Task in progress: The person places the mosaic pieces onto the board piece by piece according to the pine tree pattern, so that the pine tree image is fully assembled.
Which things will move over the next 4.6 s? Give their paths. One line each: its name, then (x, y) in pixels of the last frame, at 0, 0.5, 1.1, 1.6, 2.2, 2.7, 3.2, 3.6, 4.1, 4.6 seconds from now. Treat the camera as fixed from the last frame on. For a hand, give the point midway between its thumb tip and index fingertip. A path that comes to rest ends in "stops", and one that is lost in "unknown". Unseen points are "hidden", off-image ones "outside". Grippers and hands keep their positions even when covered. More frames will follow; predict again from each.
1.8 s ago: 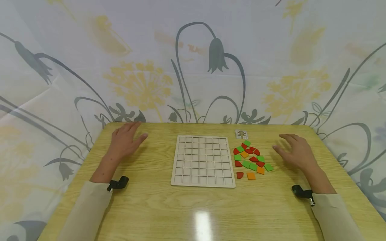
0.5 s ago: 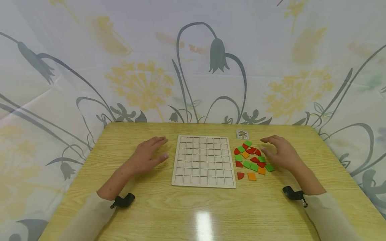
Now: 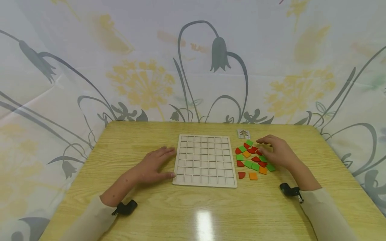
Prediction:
red triangle mosaic piece: (255, 148) (255, 148) (254, 147) (254, 147) (254, 147) (252, 146) (243, 141) (232, 140) (220, 137) (211, 138)
right hand: (258, 145) (254, 148) (254, 149) (254, 149) (254, 148) (254, 147) (244, 141) (233, 137) (221, 136) (211, 137)

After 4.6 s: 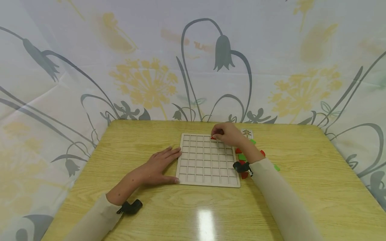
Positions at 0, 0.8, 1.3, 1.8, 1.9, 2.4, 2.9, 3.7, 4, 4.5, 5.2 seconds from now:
right hand: (214, 136) (208, 136) (207, 136) (208, 135) (208, 135) (215, 138) (228, 142) (239, 149) stops

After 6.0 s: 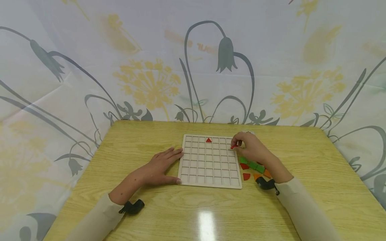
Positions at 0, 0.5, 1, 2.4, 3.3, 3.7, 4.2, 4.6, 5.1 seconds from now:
red quarter-circle mosaic piece: (233, 147) (225, 146) (219, 144) (215, 145) stops
right hand: (234, 148) (226, 146) (220, 143) (216, 145) (228, 148) (235, 154) (243, 163) (243, 167) (244, 167)

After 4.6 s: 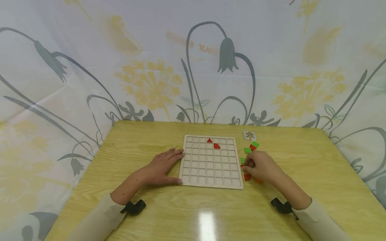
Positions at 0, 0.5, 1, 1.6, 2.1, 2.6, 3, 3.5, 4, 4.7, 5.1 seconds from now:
red quarter-circle mosaic piece: (244, 167) (247, 169) (249, 172) (249, 172) (249, 172) (245, 169) (236, 163) (226, 158) (219, 152) (209, 147) (206, 145)
right hand: (244, 168) (245, 167) (249, 173) (249, 174) (249, 173) (245, 169) (238, 164) (227, 159) (220, 152) (212, 144) (208, 142)

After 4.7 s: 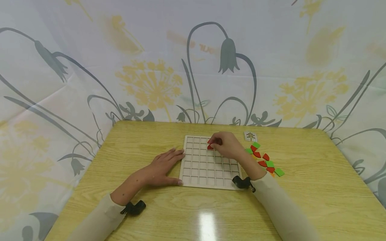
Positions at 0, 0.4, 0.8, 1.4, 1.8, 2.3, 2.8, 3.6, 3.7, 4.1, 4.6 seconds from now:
right hand: (212, 145) (209, 143) (206, 143) (206, 143) (207, 144) (216, 144) (227, 149) (241, 158) (242, 159) stops

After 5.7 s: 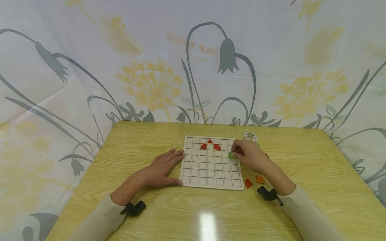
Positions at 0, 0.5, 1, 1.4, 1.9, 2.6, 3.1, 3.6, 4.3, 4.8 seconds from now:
green square mosaic piece: (232, 155) (224, 151) (217, 148) (213, 146) (211, 145) stops
right hand: (233, 154) (226, 149) (218, 145) (215, 143) (213, 143) (212, 144) (217, 146) (229, 154) (246, 173) (248, 181)

